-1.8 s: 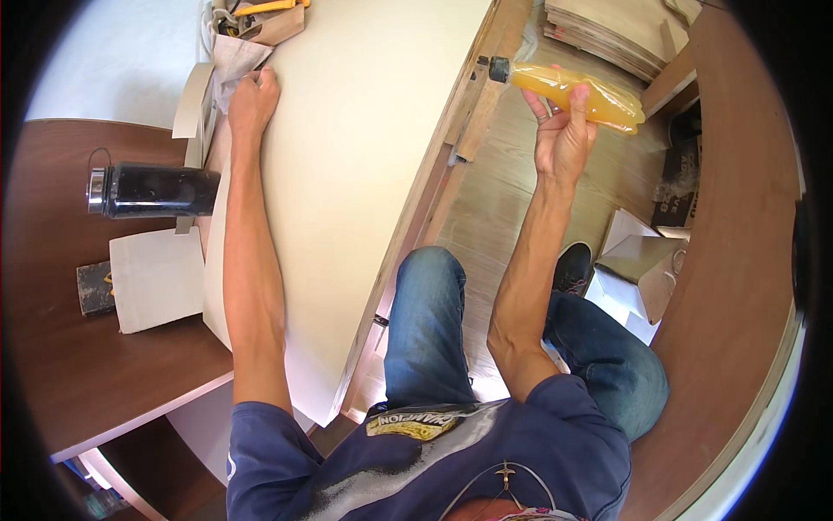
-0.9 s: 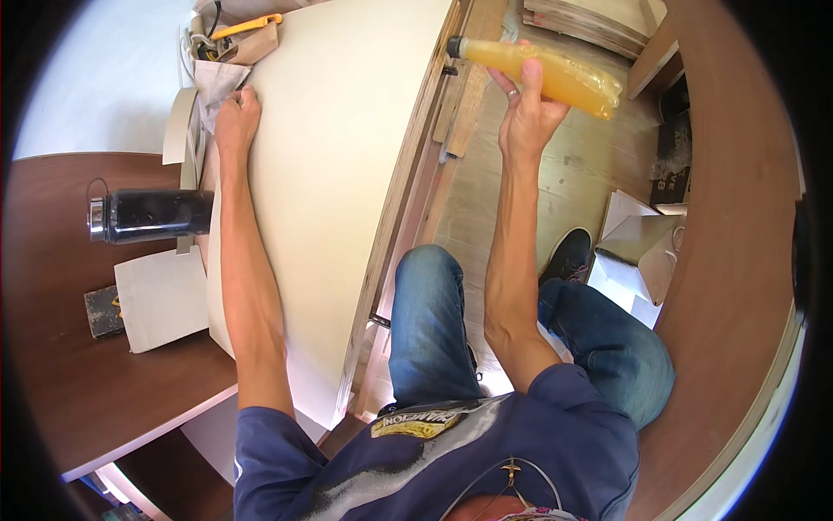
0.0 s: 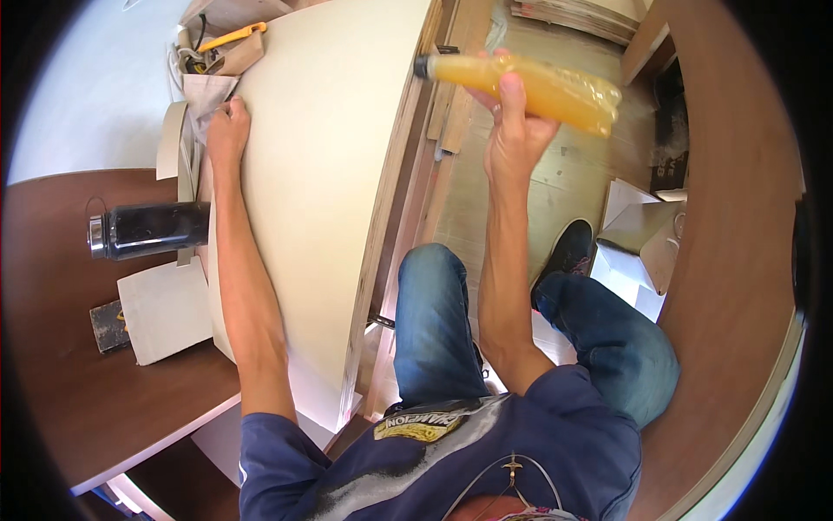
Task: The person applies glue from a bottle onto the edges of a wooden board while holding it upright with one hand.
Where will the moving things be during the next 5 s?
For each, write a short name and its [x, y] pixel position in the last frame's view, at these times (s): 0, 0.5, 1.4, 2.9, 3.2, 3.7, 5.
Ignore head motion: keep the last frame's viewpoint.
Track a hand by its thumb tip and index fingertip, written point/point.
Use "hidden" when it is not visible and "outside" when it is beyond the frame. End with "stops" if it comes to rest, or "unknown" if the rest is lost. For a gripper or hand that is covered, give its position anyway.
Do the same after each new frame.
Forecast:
plastic bottle of yellow glue: [523, 87] [566, 56] [569, 1] [528, 50] [529, 45] [532, 26] [517, 117]
left hand: [239, 98]/[231, 106] [241, 97]/[235, 105] [250, 96]/[248, 106] unknown
right hand: [508, 76]/[513, 60] [561, 40]/[563, 22] outside [520, 37]/[524, 19] [521, 35]/[518, 22] [528, 12]/[517, 4] [518, 95]/[509, 79]

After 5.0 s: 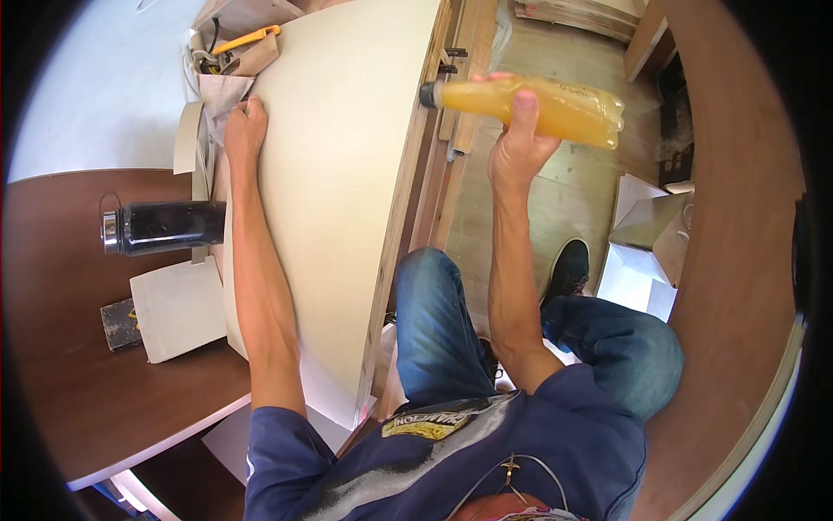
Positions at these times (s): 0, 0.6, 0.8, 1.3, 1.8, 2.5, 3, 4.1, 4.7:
plastic bottle of yellow glue: [527, 106] [526, 92] [532, 83] [539, 76] [528, 74] [531, 98] [545, 91] [527, 125] [530, 102]
right hand: [527, 84]/[517, 70] [523, 76]/[516, 67] [525, 67]/[517, 57] [544, 60]/[534, 55] [545, 59]/[529, 53] [524, 79]/[521, 70] [554, 78]/[541, 70] [525, 96]/[517, 87] [528, 83]/[528, 74]

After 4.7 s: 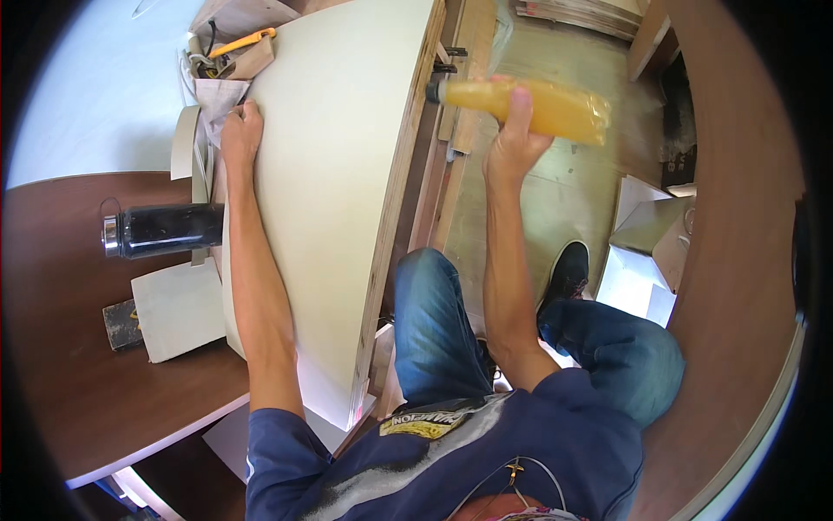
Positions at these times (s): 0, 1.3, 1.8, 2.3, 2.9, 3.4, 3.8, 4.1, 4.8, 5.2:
plastic bottle of yellow glue: [523, 104] [514, 142] [519, 97] [538, 90] [518, 87] [518, 104] [514, 134] [517, 122] [521, 82] [522, 91]
right hand: [522, 85]/[521, 75] [510, 113]/[501, 103] [506, 87]/[503, 75] [555, 73]/[538, 62] [537, 74]/[523, 62] [518, 89]/[507, 76] [509, 109]/[503, 95] [510, 105]/[504, 94] [522, 60]/[516, 53] [514, 61]/[509, 56]

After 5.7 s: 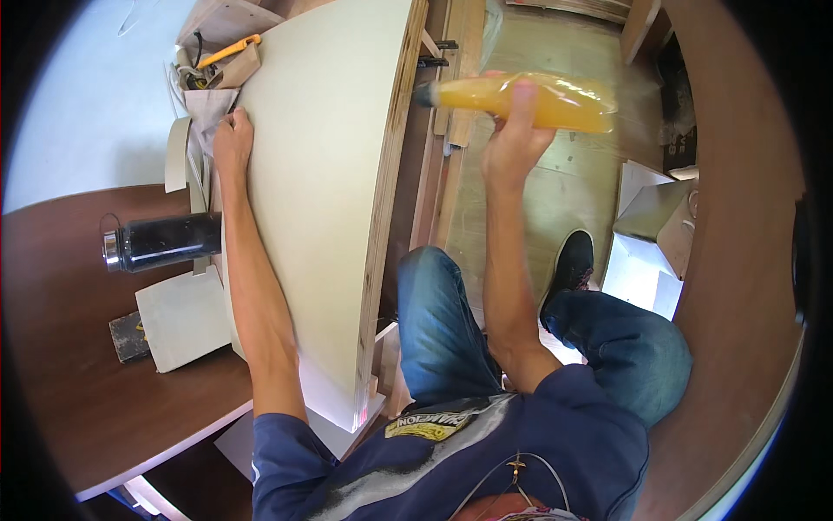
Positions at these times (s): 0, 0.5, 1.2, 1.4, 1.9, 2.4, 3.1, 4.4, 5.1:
plastic bottle of yellow glue: [521, 99] [512, 97] [507, 131] [511, 150] [543, 162] [581, 152] [530, 95] [512, 135] [517, 109]
right hand: [527, 85]/[519, 75] [536, 80]/[515, 71] [487, 119]/[483, 107] [487, 133]/[486, 119] [536, 152]/[537, 146] [553, 136]/[572, 120] [548, 79]/[525, 69] [500, 116]/[503, 99] [504, 101]/[505, 86]

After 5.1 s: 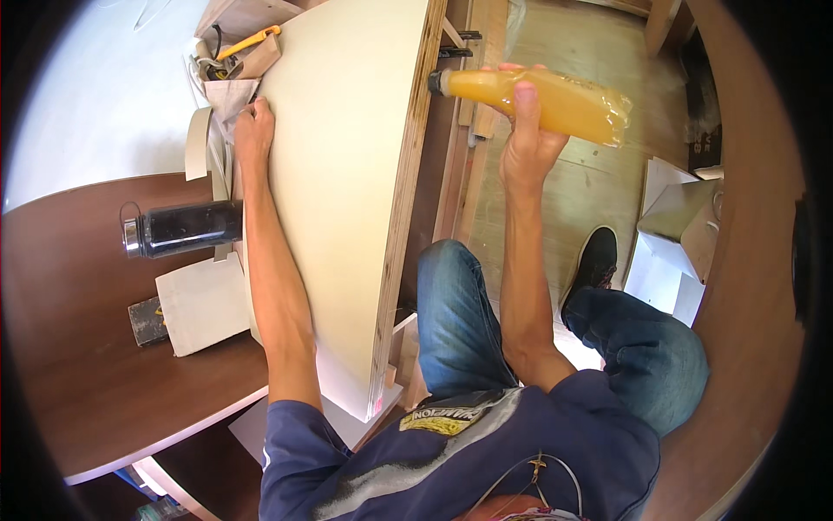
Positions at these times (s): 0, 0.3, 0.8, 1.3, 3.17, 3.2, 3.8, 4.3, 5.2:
plastic bottle of yellow glue: [535, 99] [546, 106] [528, 112] [520, 177] [539, 138] [540, 137] [519, 157] [522, 169] [526, 165]
right hand: [521, 91]/[522, 76] [561, 95]/[544, 79] [548, 98]/[525, 83] [512, 155]/[530, 120] [525, 116]/[530, 97] [533, 118]/[533, 99] [524, 142]/[517, 124] [513, 151]/[515, 130] [515, 149]/[519, 126]

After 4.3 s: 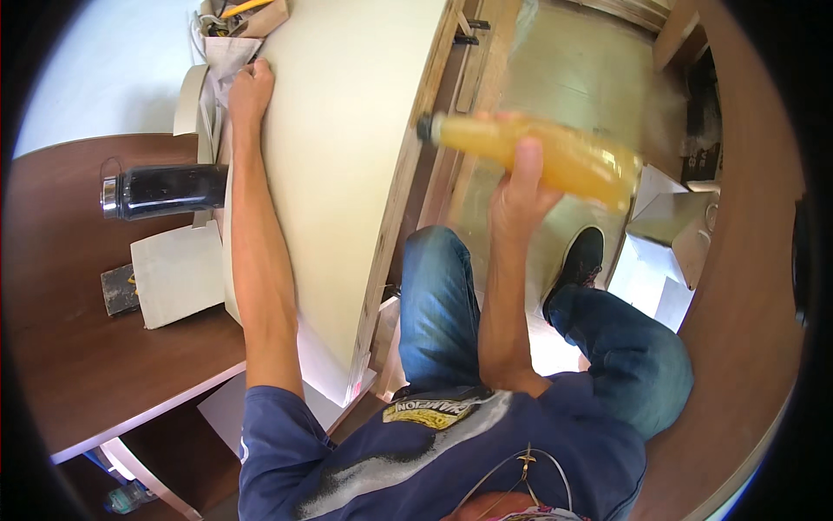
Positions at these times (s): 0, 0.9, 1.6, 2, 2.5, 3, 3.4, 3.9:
plastic bottle of yellow glue: [535, 152] [538, 150] [546, 109] [555, 52] [549, 75] [560, 94] [635, 115] outside
left hand: [261, 59]/[251, 68] [262, 59]/[253, 69] [262, 59]/[252, 68] [259, 60]/[250, 70] [260, 60]/[253, 72] [263, 59]/[255, 70] [267, 57]/[259, 65] [273, 54]/[267, 62]
right hand: [529, 133]/[532, 113] [528, 132]/[535, 111] [531, 98]/[532, 82] [547, 36]/[537, 28] [543, 63]/[543, 50] [556, 80]/[549, 75] [638, 96]/[626, 86] unknown

